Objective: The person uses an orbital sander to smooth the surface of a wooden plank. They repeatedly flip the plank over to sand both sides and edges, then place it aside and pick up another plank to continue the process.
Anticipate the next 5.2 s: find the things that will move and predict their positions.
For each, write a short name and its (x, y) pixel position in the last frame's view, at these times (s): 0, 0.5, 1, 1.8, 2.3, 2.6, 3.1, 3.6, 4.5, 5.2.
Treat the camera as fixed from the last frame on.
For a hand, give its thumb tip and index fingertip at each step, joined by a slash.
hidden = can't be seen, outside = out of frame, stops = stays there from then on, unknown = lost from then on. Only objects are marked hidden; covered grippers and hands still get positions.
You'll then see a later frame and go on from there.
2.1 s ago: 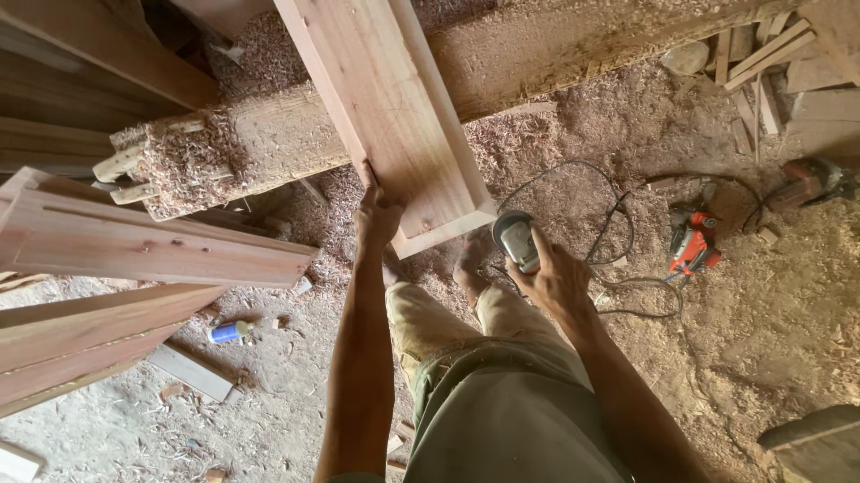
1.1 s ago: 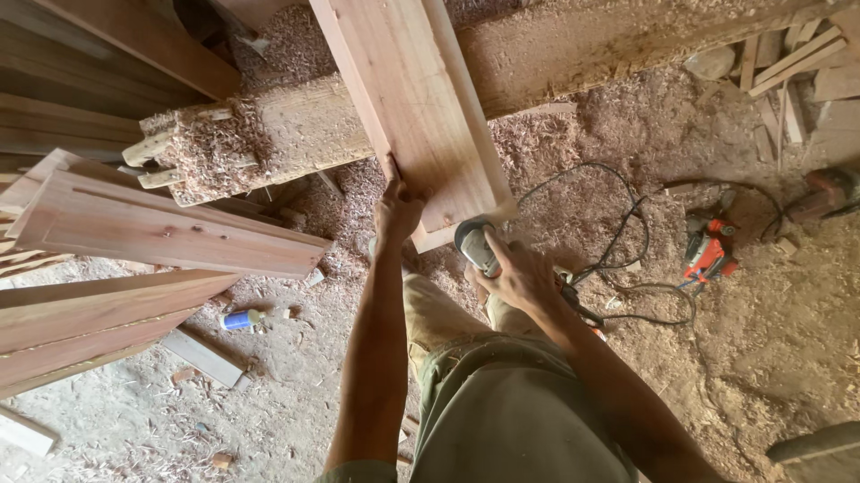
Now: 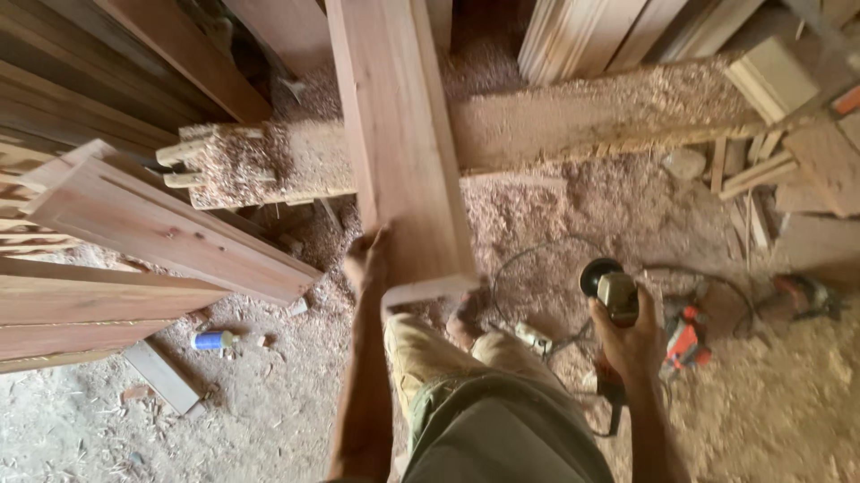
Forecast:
light wooden plank with beveled edges: (403, 141) (413, 124) (417, 139) (398, 157) (407, 164) (410, 164) (407, 164) (411, 169) (409, 169) (406, 164)
corded handheld disc sander: (615, 298) (623, 270) (640, 275) (504, 296) (420, 304) (414, 303) (472, 287) (419, 298) (447, 295) (455, 299)
left hand: (382, 228)/(375, 239) (453, 273)/(418, 240) (392, 257)/(383, 277) (395, 231)/(357, 222) (407, 229)/(371, 204) (412, 225)/(373, 199) (412, 224)/(378, 195) (412, 226)/(376, 195) (411, 228)/(383, 197) (411, 231)/(386, 200)
right hand: (593, 305)/(633, 281) (605, 280)/(642, 258) (616, 284)/(658, 267) (498, 313)/(515, 280) (415, 325)/(426, 282) (411, 321)/(421, 280) (464, 306)/(482, 271) (417, 319)/(425, 277) (442, 314)/(457, 275) (453, 317)/(469, 282)

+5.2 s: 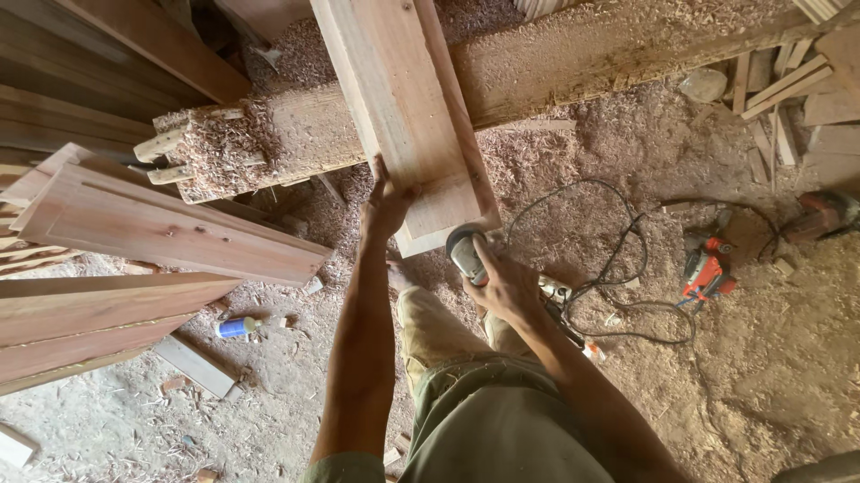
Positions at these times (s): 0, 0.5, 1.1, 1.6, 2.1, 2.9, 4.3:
light wooden plank with beveled edges: (403, 114) (407, 114) (410, 112) (408, 95) (460, 92) (488, 79) (522, 78)
corded handheld disc sander: (469, 256) (489, 251) (421, 282) (667, 248) (772, 251) (672, 216) (397, 185)
left hand: (416, 188)/(386, 156) (417, 187)/(385, 157) (419, 187)/(380, 159) (468, 208)/(470, 212) (470, 135)/(475, 136) (434, 160)/(441, 162) (349, 133)/(315, 102)
right hand: (468, 275)/(482, 238) (483, 272)/(500, 231) (427, 305)/(424, 258) (643, 257)/(687, 231) (746, 260)/(793, 249) (648, 222)/(693, 200) (394, 202)/(403, 160)

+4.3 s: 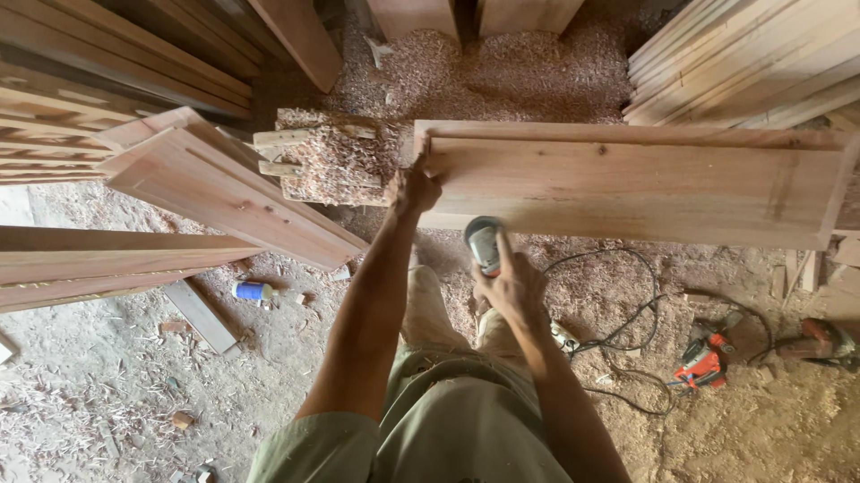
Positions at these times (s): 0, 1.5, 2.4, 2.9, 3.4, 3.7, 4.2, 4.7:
light wooden plank with beveled edges: (632, 181) (640, 183) (637, 180) (618, 199) (613, 204) (614, 203) (607, 201) (623, 203)
corded handheld disc sander: (486, 247) (437, 244) (560, 248) (694, 285) (791, 312) (835, 331) (804, 314) (738, 298)
left hand: (445, 171)/(424, 133) (455, 174)/(433, 133) (484, 168)/(464, 130) (589, 202)/(573, 153) (583, 207)/(560, 160) (582, 207)/(562, 159) (577, 207)/(558, 159) (589, 208)/(560, 162)
right hand: (476, 260)/(502, 228) (430, 266)/(453, 224) (547, 270)/(579, 232) (679, 306)/(715, 269) (771, 325)/(815, 302) (810, 338)/(854, 322) (778, 322)/(825, 304) (719, 314)/(760, 284)

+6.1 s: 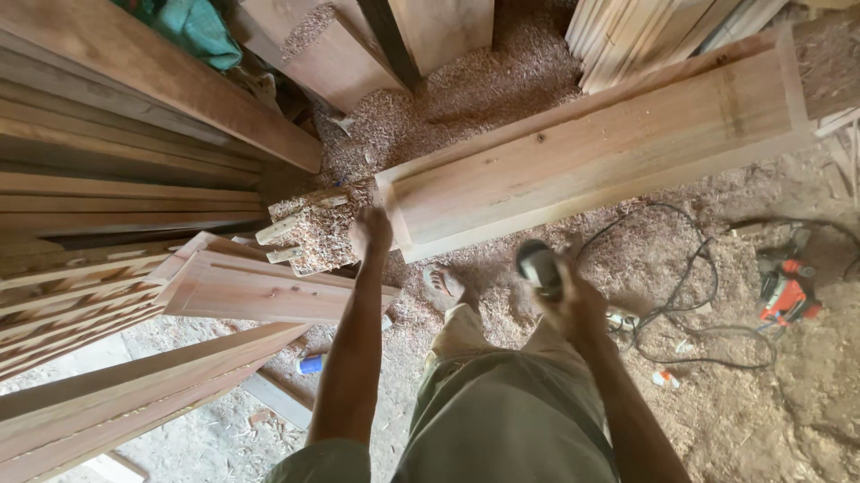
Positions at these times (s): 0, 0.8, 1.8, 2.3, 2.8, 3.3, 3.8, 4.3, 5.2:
light wooden plank with beveled edges: (591, 150) (504, 224) (471, 124) (485, 185) (493, 185) (494, 186) (497, 188) (499, 185) (486, 183)
corded handheld disc sander: (540, 270) (723, 249) (737, 258) (566, 308) (518, 309) (580, 288) (530, 308) (512, 317) (595, 291)
left hand: (378, 207)/(376, 212) (443, 372)/(440, 366) (502, 263)/(509, 269) (491, 242)/(457, 215) (499, 242)/(460, 215) stops
right hand: (531, 287)/(552, 257) (700, 262)/(736, 234) (710, 268)/(758, 244) (564, 324)/(573, 289) (516, 329)/(521, 288) (571, 306)/(589, 269) (529, 328)/(536, 288) (514, 337)/(513, 296) (587, 309)/(605, 274)

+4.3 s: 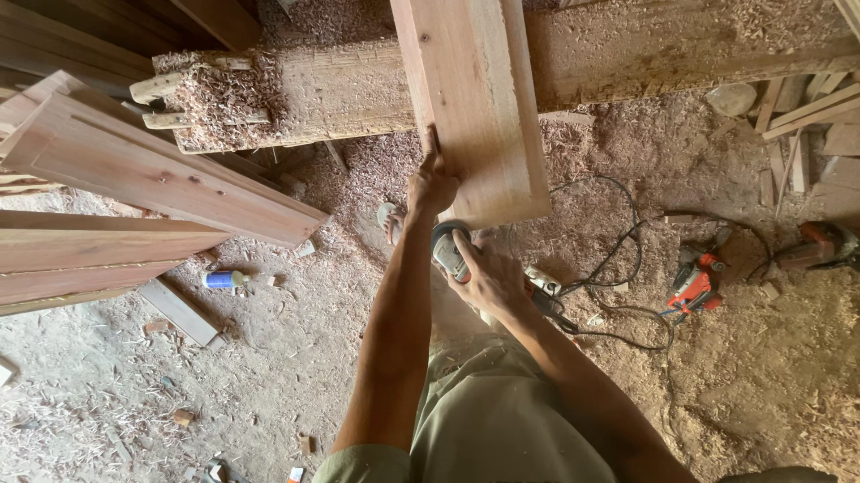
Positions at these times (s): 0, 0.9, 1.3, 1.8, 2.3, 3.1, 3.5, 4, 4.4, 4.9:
light wooden plank with beveled edges: (470, 102) (456, 98) (461, 99) (458, 98) (462, 92) (467, 101) (470, 93) (488, 45) (499, 86) (543, 73)
corded handheld disc sander: (453, 254) (547, 241) (510, 257) (575, 245) (530, 250) (516, 246) (462, 256) (673, 290) (726, 301) (722, 267)
left hand: (463, 171)/(427, 132) (457, 174)/(424, 137) (456, 179)/(421, 137) (459, 180)/(424, 138) (463, 178)/(429, 149) (465, 175)/(427, 133) (465, 175)/(429, 134) (501, 160)/(487, 168) (478, 126)/(482, 132) (508, 122)/(525, 123)
right hand: (450, 277)/(458, 230) (534, 260)/(562, 223) (502, 275)/(525, 238) (559, 261)/(590, 229) (524, 271)/(546, 235) (509, 269)/(529, 223) (462, 280)/(472, 238) (647, 298)/(692, 278) (699, 303)/(750, 291) (693, 273)/(747, 259)

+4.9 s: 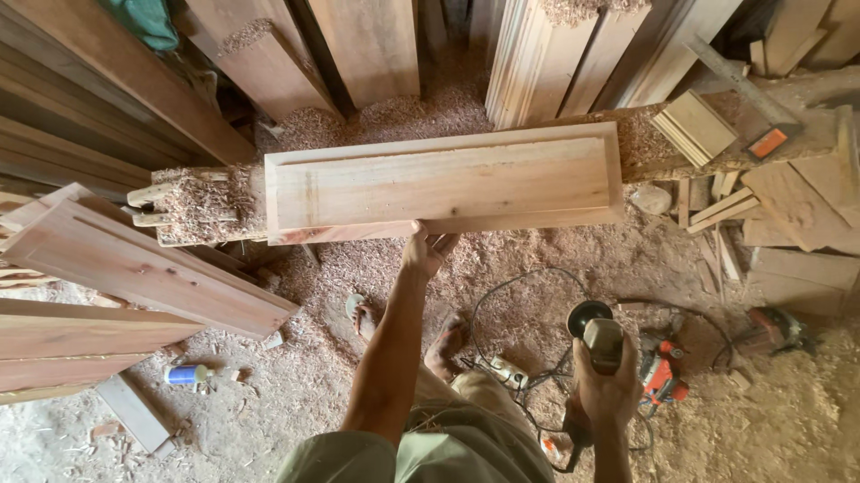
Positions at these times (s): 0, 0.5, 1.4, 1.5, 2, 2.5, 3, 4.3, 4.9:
corded handheld disc sander: (602, 341) (526, 302) (285, 259) (278, 257) (327, 252) (315, 258) (276, 259) (375, 254) (519, 246)
left hand: (420, 220)/(439, 221) (288, 235)/(305, 236) (298, 201)/(273, 168) (298, 200)/(273, 169) (303, 201)/(278, 175) (296, 196)/(271, 172) (302, 205)/(277, 177) (301, 199)/(275, 175) (294, 201)/(261, 169)
right hand: (577, 347)/(623, 333) (505, 311)/(541, 288) (277, 277)/(299, 239) (269, 274)/(290, 235) (319, 266)/(339, 235) (309, 276)/(327, 239) (272, 282)/(286, 238) (368, 274)/(386, 236) (502, 262)/(531, 237)

